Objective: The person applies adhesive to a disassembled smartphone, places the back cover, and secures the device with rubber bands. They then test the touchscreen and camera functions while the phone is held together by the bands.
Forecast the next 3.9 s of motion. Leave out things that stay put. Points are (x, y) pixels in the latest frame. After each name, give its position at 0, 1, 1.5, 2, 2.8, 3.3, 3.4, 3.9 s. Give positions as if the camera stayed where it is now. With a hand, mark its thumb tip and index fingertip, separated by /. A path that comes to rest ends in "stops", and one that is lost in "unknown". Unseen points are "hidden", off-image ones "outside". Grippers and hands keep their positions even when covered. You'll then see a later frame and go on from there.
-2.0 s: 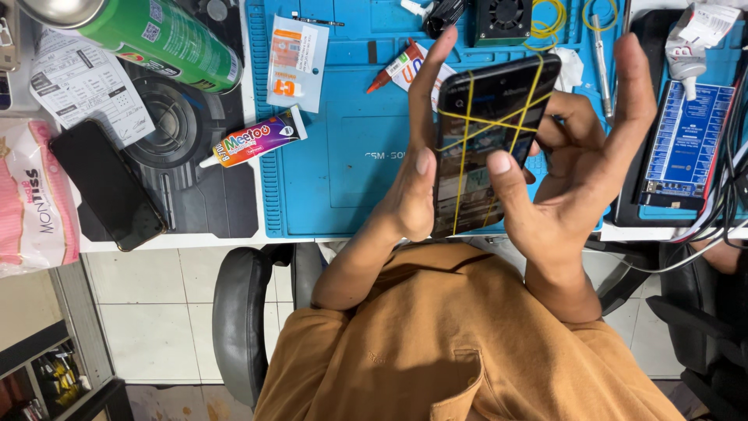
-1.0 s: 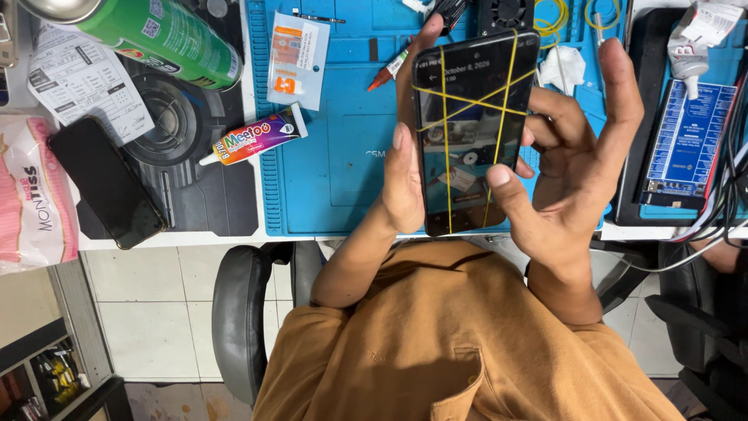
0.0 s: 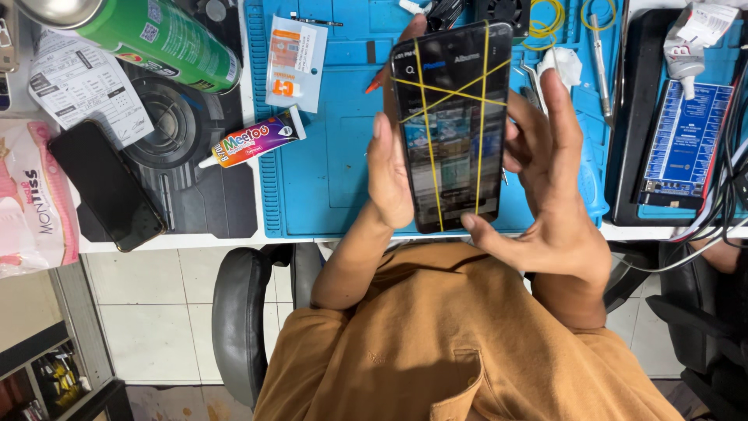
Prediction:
white-backed smartphone with rubber bands: (451, 127) (454, 129) (456, 131) (455, 131) (428, 120) (429, 123) (432, 124) (439, 125)
left hand: (380, 119)/(414, 33) (377, 122)/(410, 33) (379, 128)/(412, 34) (379, 126)/(412, 32) (351, 115)/(395, 36) (343, 109)/(461, 85) (343, 111)/(462, 87) (352, 120)/(451, 72)
right hand: (465, 216)/(561, 77) (466, 186)/(570, 78) (466, 187)/(581, 74) (462, 193)/(577, 81) (467, 224)/(496, 150) (467, 214)/(502, 156) (455, 223)/(509, 154) (444, 234)/(542, 151)

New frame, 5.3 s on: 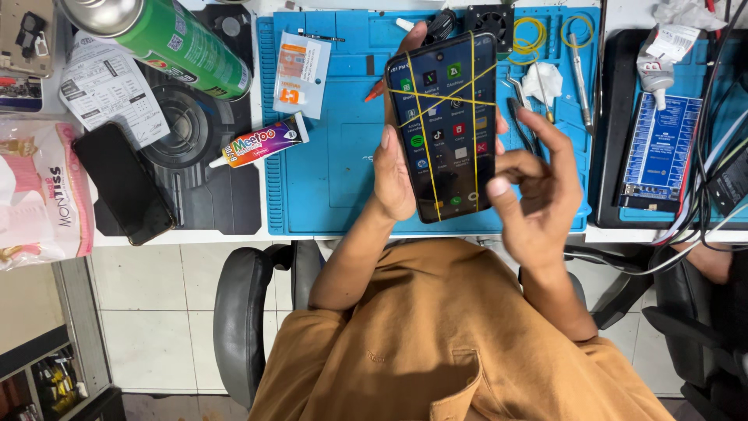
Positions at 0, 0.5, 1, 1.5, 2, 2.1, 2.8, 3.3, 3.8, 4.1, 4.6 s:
white-backed smartphone with rubber bands: (443, 126) (380, 147) (322, 157) (393, 139) (426, 154) (425, 156) (428, 164) (457, 158) (452, 154) (440, 118) (440, 74)
yellow rubber band: (521, 49) (523, 36) (525, 27) (533, 30) (559, 69) (549, 72) (524, 72) (511, 109) (445, 187) (459, 162) (503, 79)
left hand: (387, 135)/(412, 41) (333, 122)/(402, 106) (276, 149)/(332, 124) (351, 121)/(426, 113) (378, 131)/(459, 151) (378, 130)/(459, 159) (392, 150)/(475, 162) (448, 179)/(445, 122) (453, 172)/(442, 148) (414, 141)/(393, 120) (412, 99)/(403, 101)
right hand: (494, 173)/(530, 117) (510, 50)/(518, 51) (546, 15)/(538, 9) (557, 22)/(549, 22) (577, 29)/(567, 34) (566, 42)/(557, 47) (541, 78)/(541, 36) (494, 149)/(566, 0) (455, 201)/(446, 27) (496, 156)/outside (564, 124)/(702, 39)

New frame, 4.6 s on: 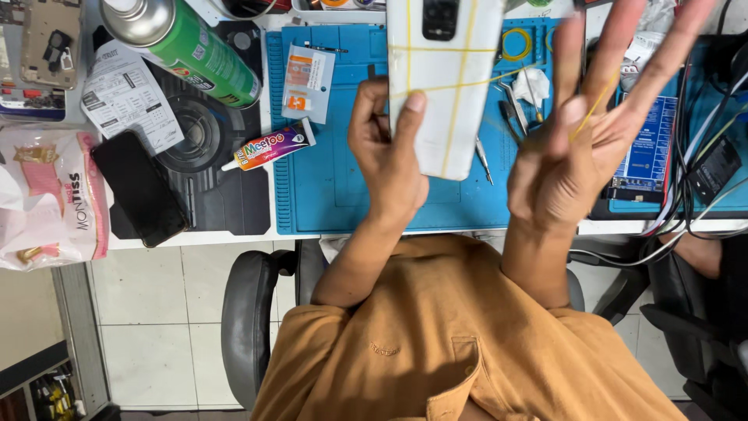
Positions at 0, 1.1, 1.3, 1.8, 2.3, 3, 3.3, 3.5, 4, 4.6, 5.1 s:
white-backed smartphone with rubber bands: (443, 76) (466, 137) (454, 146) (452, 151) (446, 159) (451, 152) (453, 166) (451, 176) (409, 154) (436, 106) (429, 115)
yellow rubber band: (503, 77) (478, 136) (451, 151) (452, 152) (448, 159) (441, 163) (443, 173) (442, 182) (402, 164) (439, 122) (433, 127)
yellow rubber band: (559, 41) (559, 41) (559, 41) (559, 41) (559, 41) (559, 41) (559, 41) (559, 41) (563, 45) (615, 68) (522, 152)
left hand: (418, 99)/(409, 102) (459, 152)/(449, 127) (448, 124)/(428, 114) (456, 190)/(438, 106) (441, 210)/(430, 111) (408, 147)/(463, 177) (416, 141)/(470, 193) (414, 149)/(466, 203) (364, 140)/(433, 171) (392, 111)/(462, 92) (388, 135)/(425, 112)
right hand: (560, 116)/(681, 39) (495, 106)/(471, 101) (478, 172)/(472, 89) (472, 190)/(468, 105) (476, 197)/(465, 111) (518, 147)/(513, 86) (511, 187)/(485, 112) (509, 197)/(478, 115) (568, 52)/(576, 33) (618, 53)/(628, 51) (526, 152)/(545, 101)

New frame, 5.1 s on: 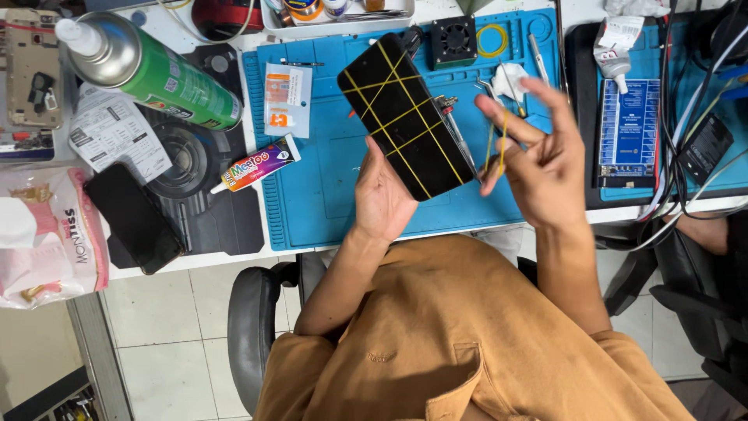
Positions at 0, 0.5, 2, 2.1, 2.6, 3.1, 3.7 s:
white-backed smartphone with rubber bands: (406, 117) (389, 151) (347, 151) (344, 152) (350, 164) (373, 184) (389, 181)
yellow rubber band: (411, 129) hidden hidden hidden hidden (370, 193) (388, 191)
yellow rubber band: (496, 146) (445, 153) (381, 121) (357, 128) (344, 175) (336, 205) (359, 196)
left hand: (367, 141)/(402, 114) (410, 192)/(384, 156) (336, 157)/(305, 146) (342, 166)/(316, 155) (351, 173)/(354, 140) (394, 178)/(388, 154) (406, 177)/(406, 154)
right hand: (500, 145)/(514, 94) (431, 166)/(443, 104) (364, 150)/(467, 11) (348, 151)/(379, 62) (387, 124)/(374, 109) (417, 209)/(410, 142) (435, 206)/(428, 151)

